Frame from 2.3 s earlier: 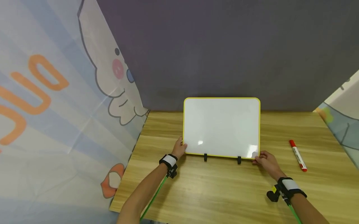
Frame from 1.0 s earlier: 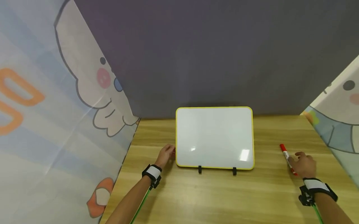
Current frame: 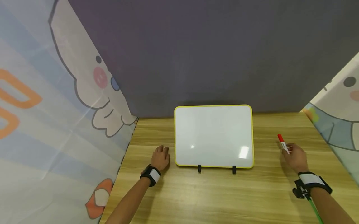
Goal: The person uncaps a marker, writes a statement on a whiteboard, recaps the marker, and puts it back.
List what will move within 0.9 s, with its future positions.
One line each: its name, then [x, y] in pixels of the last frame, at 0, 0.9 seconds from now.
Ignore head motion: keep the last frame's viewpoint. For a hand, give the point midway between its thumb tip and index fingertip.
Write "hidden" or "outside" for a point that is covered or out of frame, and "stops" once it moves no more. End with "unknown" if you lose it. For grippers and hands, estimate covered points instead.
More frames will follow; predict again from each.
red and white marker: [286, 149] [221, 130]
red marker cap: [280, 138] [207, 128]
left hand: [166, 153] [163, 139]
right hand: [291, 150] [223, 131]

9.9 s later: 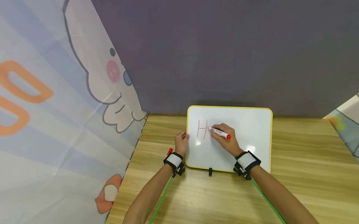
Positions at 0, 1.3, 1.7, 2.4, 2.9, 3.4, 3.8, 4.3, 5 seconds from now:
red and white marker: [221, 133] [229, 130] [228, 140] [232, 139] [237, 137] [238, 138] [238, 137] [244, 135] [248, 136]
right hand: [213, 132] [221, 127] [220, 137] [224, 136] [229, 133] [230, 136] [231, 133] [236, 133] [239, 134]

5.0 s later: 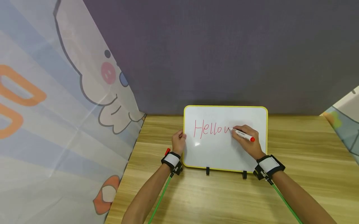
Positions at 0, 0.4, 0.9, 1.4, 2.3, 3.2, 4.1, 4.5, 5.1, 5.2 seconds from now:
red and white marker: [243, 135] [244, 136] [248, 134] [251, 137] [251, 136] [253, 140] [257, 136] [257, 141] [262, 137] [262, 137]
right hand: [235, 133] [235, 134] [239, 132] [242, 133] [242, 133] [244, 136] [249, 132] [249, 137] [253, 131] [253, 131]

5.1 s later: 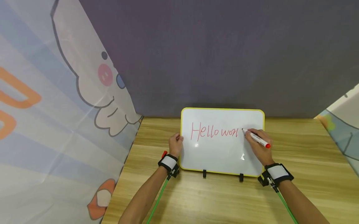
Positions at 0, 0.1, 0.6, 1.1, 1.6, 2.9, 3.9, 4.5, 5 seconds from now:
red and white marker: [259, 139] [258, 140] [257, 147] [256, 144] [258, 145] [261, 146] [263, 149] [261, 146] [260, 143]
red marker cap: [164, 154] [164, 154] [164, 154] [164, 154] [164, 154] [164, 154] [164, 154] [164, 154] [162, 142]
left hand: [182, 137] [182, 136] [182, 137] [182, 137] [182, 136] [182, 137] [181, 136] [161, 153] [161, 144]
right hand: [250, 134] [250, 134] [249, 141] [247, 140] [249, 141] [252, 141] [253, 143] [252, 140] [250, 138]

